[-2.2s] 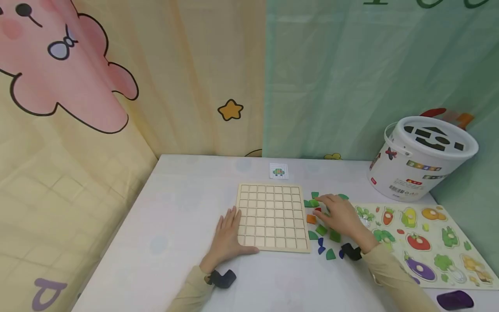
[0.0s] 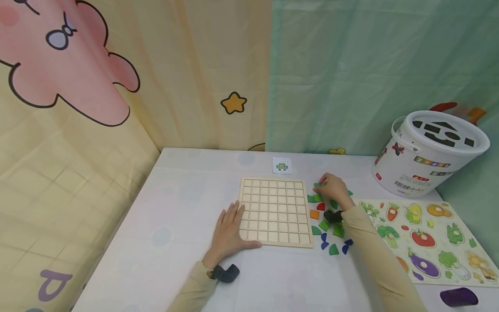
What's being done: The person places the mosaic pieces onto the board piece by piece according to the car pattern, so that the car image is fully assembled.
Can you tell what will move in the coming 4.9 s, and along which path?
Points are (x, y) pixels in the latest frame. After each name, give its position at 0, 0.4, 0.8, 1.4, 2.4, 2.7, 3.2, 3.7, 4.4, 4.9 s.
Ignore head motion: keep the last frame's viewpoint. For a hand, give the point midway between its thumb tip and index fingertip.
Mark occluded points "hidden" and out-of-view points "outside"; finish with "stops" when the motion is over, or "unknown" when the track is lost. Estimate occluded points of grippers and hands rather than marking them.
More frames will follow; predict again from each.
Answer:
dark green quarter-circle tile: (317, 185) (317, 185) (312, 183) (277, 191) (264, 198) stops
right hand: (318, 187) (317, 187) (311, 183) (278, 191) (264, 196) (264, 197) (264, 197) (265, 198) (300, 193) (317, 198)

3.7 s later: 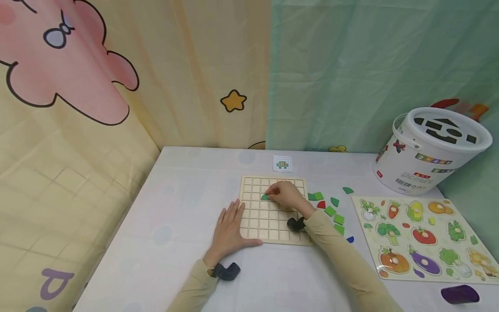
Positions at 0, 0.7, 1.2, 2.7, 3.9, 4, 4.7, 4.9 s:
light green square tile: (318, 196) (318, 196) (319, 196) (310, 192) (273, 196) stops
right hand: (265, 197) (300, 192) (317, 196) (308, 193) (273, 197) stops

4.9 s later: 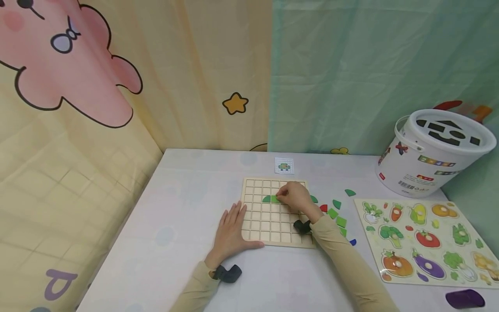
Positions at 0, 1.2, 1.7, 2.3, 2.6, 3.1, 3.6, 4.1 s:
dark green quarter-circle tile: (314, 199) (313, 198) (313, 198) (315, 197) (315, 197) (302, 194) (285, 198) (283, 200)
right hand: (275, 198) (313, 199) (312, 199) (313, 199) (315, 199) (300, 196) (284, 199) (282, 198)

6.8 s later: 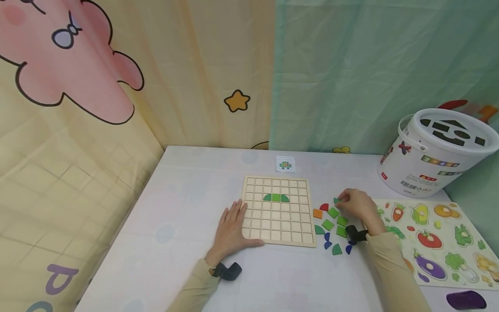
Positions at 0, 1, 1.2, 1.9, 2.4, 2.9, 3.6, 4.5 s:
dark green quarter-circle tile: (337, 201) (325, 192) (313, 194) (269, 202) (258, 204) stops
right hand: (338, 205) (323, 194) (313, 196) (268, 202) (257, 205) (256, 205) (256, 205) (289, 202)

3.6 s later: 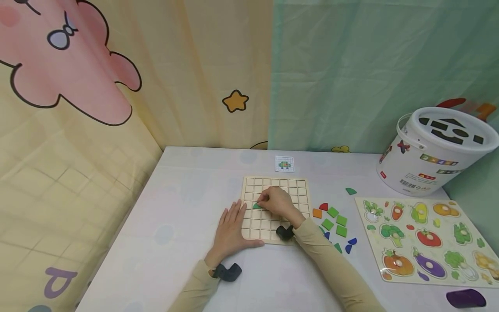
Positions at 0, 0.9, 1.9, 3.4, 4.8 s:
light green square tile: (333, 212) (333, 212) (332, 211) (331, 207) (266, 203)
right hand: (256, 205) (289, 202) (334, 213) (334, 208) (265, 204)

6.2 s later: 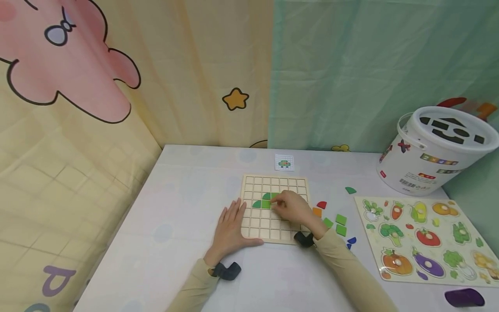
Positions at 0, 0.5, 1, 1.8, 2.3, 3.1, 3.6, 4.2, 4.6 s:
orange square tile: (317, 212) (317, 212) (317, 211) (319, 208) (289, 204) (276, 204) stops
right hand: (271, 206) (311, 205) (315, 212) (317, 209) (288, 207) (274, 204) (276, 205) (289, 205) (314, 203)

